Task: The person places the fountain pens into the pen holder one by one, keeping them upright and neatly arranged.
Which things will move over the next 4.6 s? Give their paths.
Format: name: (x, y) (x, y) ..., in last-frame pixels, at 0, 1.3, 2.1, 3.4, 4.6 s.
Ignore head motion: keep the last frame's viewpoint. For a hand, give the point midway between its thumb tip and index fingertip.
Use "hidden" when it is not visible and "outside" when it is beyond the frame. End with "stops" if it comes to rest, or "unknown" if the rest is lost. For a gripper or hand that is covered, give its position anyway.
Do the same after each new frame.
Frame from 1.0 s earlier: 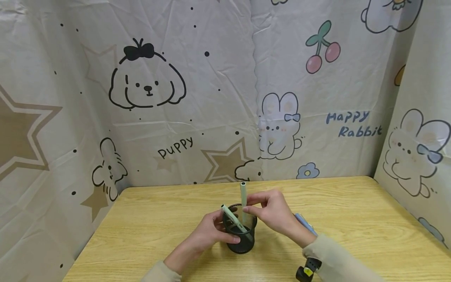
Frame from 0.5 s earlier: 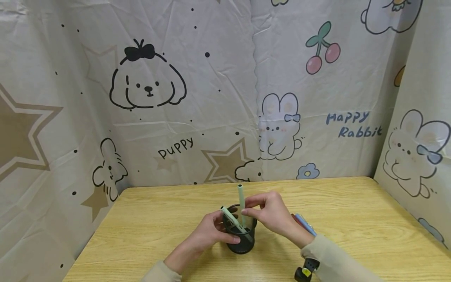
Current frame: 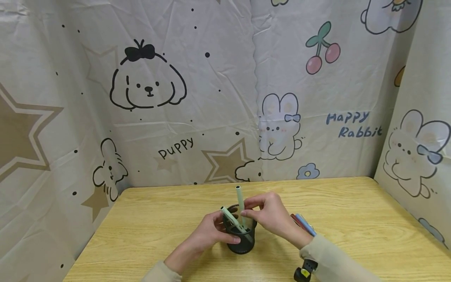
light green fountain pen: (242, 208) (236, 223) stops
blue fountain pen: (311, 231) (311, 231) (311, 231) (311, 231) (321, 236)
right hand: (239, 208) (287, 203) (307, 214) (311, 231) (315, 235)

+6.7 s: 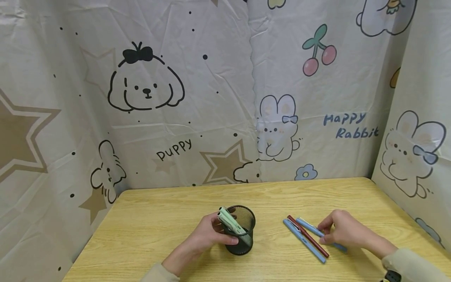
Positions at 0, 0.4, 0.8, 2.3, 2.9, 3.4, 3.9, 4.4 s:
blue fountain pen: (321, 235) (323, 234) (323, 234) (318, 227) (312, 224) (305, 221) (298, 219) (289, 215)
right hand: (315, 234) (315, 234) (316, 232) (313, 226) (305, 222) (299, 219) (292, 217) (284, 212)

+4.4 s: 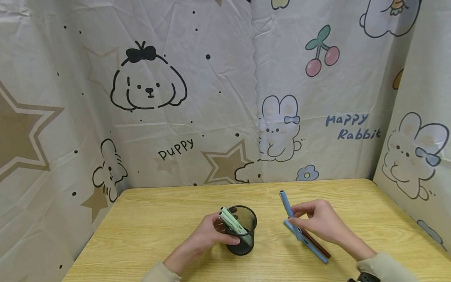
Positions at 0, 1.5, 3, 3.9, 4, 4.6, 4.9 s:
blue fountain pen: (291, 215) (268, 198) (247, 201) (245, 205) (245, 206) (243, 210) (238, 220)
right hand: (286, 213) (264, 198) (242, 202) (242, 206) (242, 207) (241, 207) (248, 205)

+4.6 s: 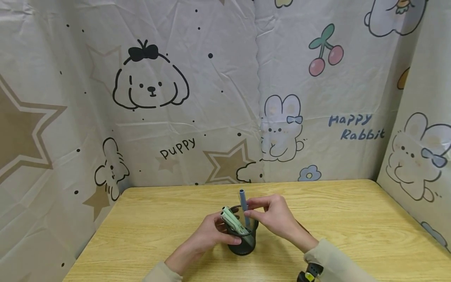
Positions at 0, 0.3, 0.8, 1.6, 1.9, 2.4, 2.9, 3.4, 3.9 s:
blue fountain pen: (245, 210) (240, 220) stops
right hand: (243, 207) (250, 205) (277, 208) (299, 216) (303, 219) (307, 224) (307, 228) stops

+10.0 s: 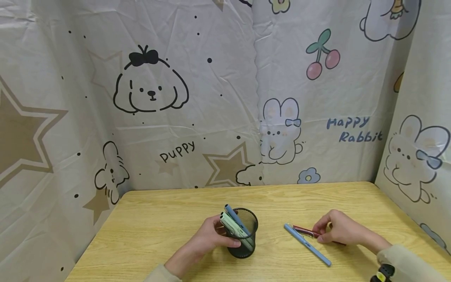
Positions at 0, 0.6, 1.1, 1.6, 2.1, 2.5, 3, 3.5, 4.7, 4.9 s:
dark red fountain pen: (319, 236) (320, 234) (318, 232) (314, 229) (309, 228) (305, 225) (302, 222) (300, 221) (292, 215) (289, 213)
right hand: (312, 235) (312, 232) (310, 229) (306, 228) (302, 226) (299, 222) (297, 219) (296, 217) (287, 211) (285, 209)

